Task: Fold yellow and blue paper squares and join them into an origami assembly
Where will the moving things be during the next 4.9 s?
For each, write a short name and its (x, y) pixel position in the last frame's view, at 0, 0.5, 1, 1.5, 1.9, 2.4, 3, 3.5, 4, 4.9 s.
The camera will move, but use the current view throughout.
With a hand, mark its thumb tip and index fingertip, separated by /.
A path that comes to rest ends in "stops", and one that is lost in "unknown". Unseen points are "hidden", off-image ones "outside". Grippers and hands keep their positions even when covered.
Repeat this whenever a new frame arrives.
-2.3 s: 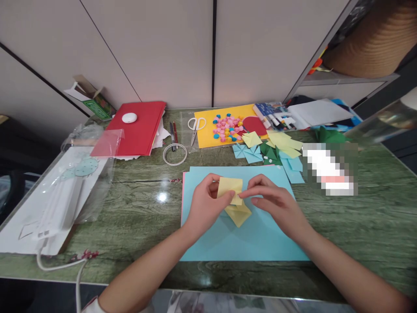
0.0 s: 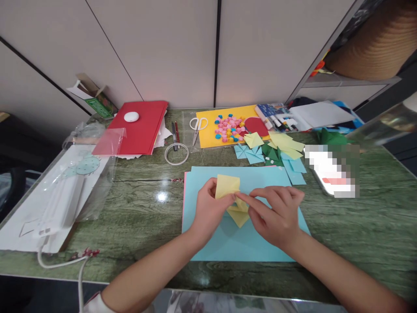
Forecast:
folded yellow paper square: (227, 188) (230, 189) (231, 192) (234, 196) (235, 198) (236, 197) (237, 199) (236, 198) stops
left hand: (237, 194)/(230, 186) (240, 196)/(233, 185) (241, 198)/(233, 186) (240, 198)/(236, 192) (243, 199)/(236, 190) (242, 200)/(238, 190) (243, 202)/(240, 191) (243, 200)/(239, 189) (241, 196)/(236, 184) (244, 198)/(235, 191)
right hand: (255, 202)/(236, 196) (250, 194)/(249, 193) (244, 201)/(248, 205) (246, 197)/(250, 203) (244, 197)/(248, 204) (246, 199)/(250, 205) (247, 200)/(252, 207) (246, 202)/(249, 206) (252, 197)/(251, 196) (251, 199)/(248, 198)

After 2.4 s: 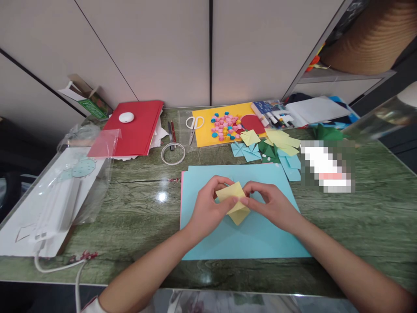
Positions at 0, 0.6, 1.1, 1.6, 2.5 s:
right hand: (242, 198)/(246, 203) (243, 199)/(248, 205) (241, 201)/(245, 204) (247, 196)/(247, 194) (247, 197)/(244, 196)

